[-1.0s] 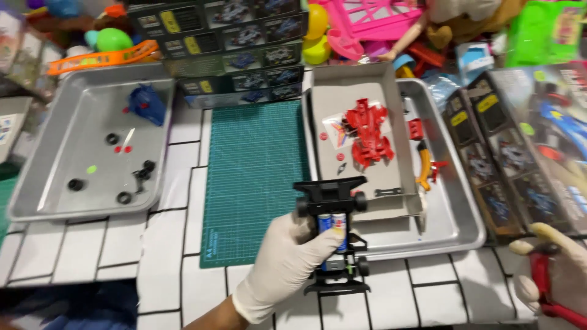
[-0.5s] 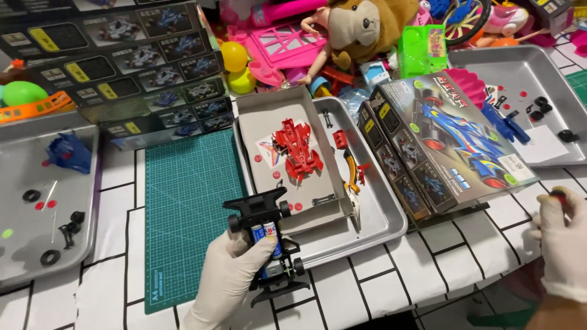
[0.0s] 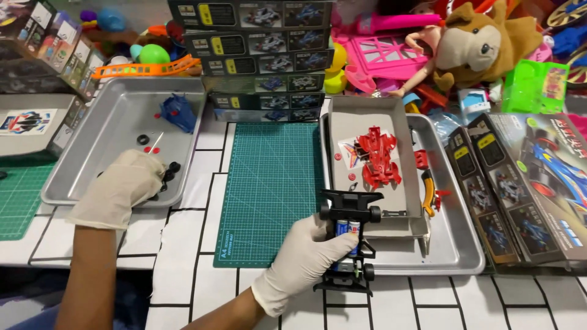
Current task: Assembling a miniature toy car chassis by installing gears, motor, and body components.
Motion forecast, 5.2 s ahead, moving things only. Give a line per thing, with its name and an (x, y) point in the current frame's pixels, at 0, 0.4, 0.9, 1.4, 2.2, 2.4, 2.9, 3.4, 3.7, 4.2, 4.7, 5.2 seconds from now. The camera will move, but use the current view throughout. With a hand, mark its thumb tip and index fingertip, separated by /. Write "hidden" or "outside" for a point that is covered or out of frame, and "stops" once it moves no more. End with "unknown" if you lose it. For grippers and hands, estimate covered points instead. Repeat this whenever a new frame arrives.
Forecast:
black toy car chassis: (348, 241) (346, 237) (329, 228) (330, 220) (328, 219) (330, 223) (326, 219) (330, 224) (330, 224) (330, 224) (314, 199) (302, 194)
pair of blue AA batteries: (348, 237) (346, 231) (330, 227) (333, 215) (343, 219) (349, 221) (395, 190) (407, 182) (413, 178) (421, 173) stops
left hand: (356, 237)/(358, 224) (352, 227)/(358, 215) (326, 202)/(348, 193) (325, 200)/(331, 222) (315, 200)/(334, 193) (316, 201)/(336, 187) (311, 197)/(332, 178) (332, 209)/(340, 196) (331, 211)/(335, 199) (335, 203)/(340, 187) (303, 196)/(291, 186) (294, 183)/(281, 174)

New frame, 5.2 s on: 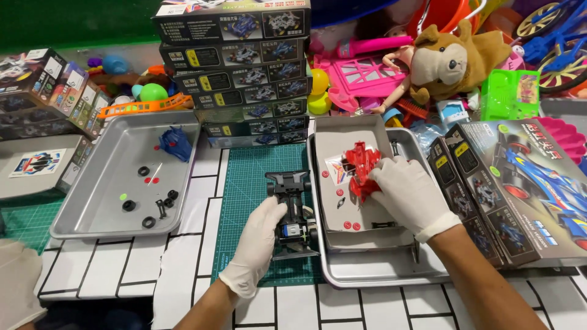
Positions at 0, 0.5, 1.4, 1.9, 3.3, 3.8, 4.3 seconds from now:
black toy car chassis: (292, 215) (278, 207) (279, 211) (281, 208) (338, 191) (340, 190) (334, 192)
red car body shell: (363, 171) (378, 141) (363, 211) stops
small black plastic clip: (384, 225) (384, 225) hidden hidden (328, 182) stops
left hand: (282, 205)/(273, 196) (268, 200)/(268, 191) (274, 205)/(284, 201) (277, 202)/(285, 193) (322, 191)/(331, 176) (323, 188)/(332, 177) (321, 189)/(328, 183)
right hand: (375, 193)/(380, 182) (393, 160)/(390, 148) (401, 238)/(379, 236) (394, 241)/(383, 229) (346, 188)/(341, 180) (347, 184)/(342, 178) (343, 192)/(342, 174)

